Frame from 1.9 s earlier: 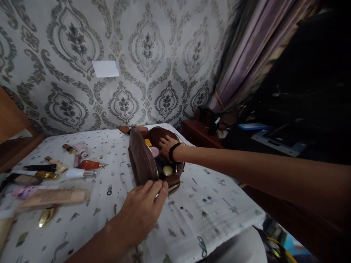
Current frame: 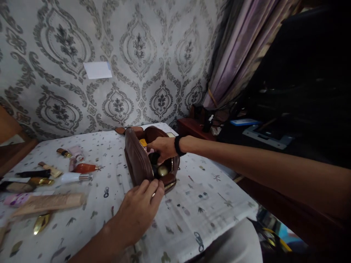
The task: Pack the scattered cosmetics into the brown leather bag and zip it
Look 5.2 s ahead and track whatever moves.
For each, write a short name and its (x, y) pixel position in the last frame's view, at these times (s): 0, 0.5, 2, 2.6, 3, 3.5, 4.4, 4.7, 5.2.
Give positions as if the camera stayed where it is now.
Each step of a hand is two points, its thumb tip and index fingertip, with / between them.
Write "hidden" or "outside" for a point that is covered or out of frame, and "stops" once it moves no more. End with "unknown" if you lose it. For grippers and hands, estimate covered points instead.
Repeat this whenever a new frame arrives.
white bottle with silver cap: (75, 178) (75, 178) (75, 178) (73, 187) (79, 184) (96, 156) (157, 134) (167, 136) (167, 144)
left hand: (152, 194)/(162, 183) (163, 199)/(167, 188) (77, 179)/(84, 177) (74, 184)/(84, 182) (77, 187)/(88, 180) (88, 149)/(83, 148) (153, 131)/(152, 129) (162, 133)/(163, 128) (165, 140)/(167, 139)
right hand: (159, 164)/(148, 152) (132, 144)/(127, 138) (98, 200)/(95, 202) (96, 202)/(94, 204) (102, 204)/(93, 205) stops

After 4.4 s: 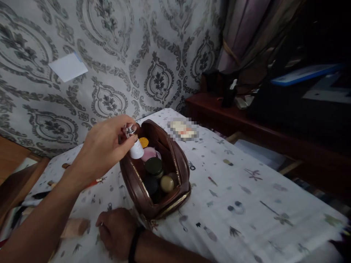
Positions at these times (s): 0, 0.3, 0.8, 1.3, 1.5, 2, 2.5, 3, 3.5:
white bottle with silver cap: (134, 145) (150, 144) (157, 151) (163, 160) (164, 163) (164, 162) (164, 164) (163, 163) (161, 156)
left hand: (136, 136)/(135, 132) (149, 136)/(150, 128) (158, 143)/(161, 140) (160, 152)/(162, 149) (159, 155)/(161, 152) (159, 153)/(158, 154) (160, 155)/(160, 157) (161, 158)/(164, 154) (132, 158)/(139, 160)

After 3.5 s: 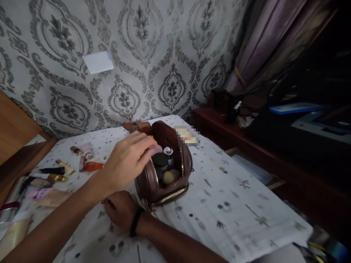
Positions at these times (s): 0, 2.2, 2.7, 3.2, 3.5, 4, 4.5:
brown leather bag: (161, 164) hidden (160, 155) (156, 157) stops

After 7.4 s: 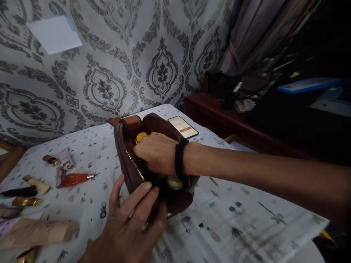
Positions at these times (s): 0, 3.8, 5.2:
left hand: (157, 207)/(166, 207) (83, 180)/(88, 180) unknown
right hand: (146, 157)/(143, 160) (158, 158)/(152, 162) (185, 199)/(170, 197)

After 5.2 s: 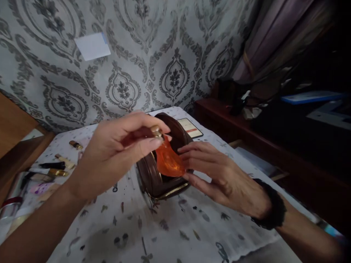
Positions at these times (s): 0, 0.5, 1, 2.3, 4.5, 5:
orange perfume bottle: (168, 159) (175, 160) (181, 162) (185, 165) stops
left hand: (156, 136)/(163, 131) (179, 150)/(188, 158) (184, 158)/(182, 168) unknown
right hand: (183, 166)/(173, 166) (181, 176)/(176, 184) (183, 179)/(178, 182) (196, 152)/(187, 155) (228, 168)/(220, 165) (229, 170)/(218, 166)

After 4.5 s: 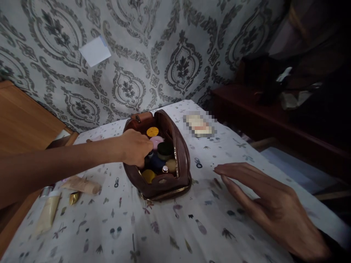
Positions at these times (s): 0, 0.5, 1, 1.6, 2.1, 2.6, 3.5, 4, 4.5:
jar with dark green lid: (165, 150) (165, 150) (165, 150) (165, 150) hidden hidden (160, 155) (158, 155) (153, 157)
right hand: (227, 177)/(216, 172) (226, 180)/(214, 173) (223, 181)/(212, 173) (225, 182)/(215, 176) (225, 182)/(215, 177) (229, 185)/(219, 179) (229, 187)/(220, 184) (232, 188)/(222, 186) (238, 189)/(227, 186)

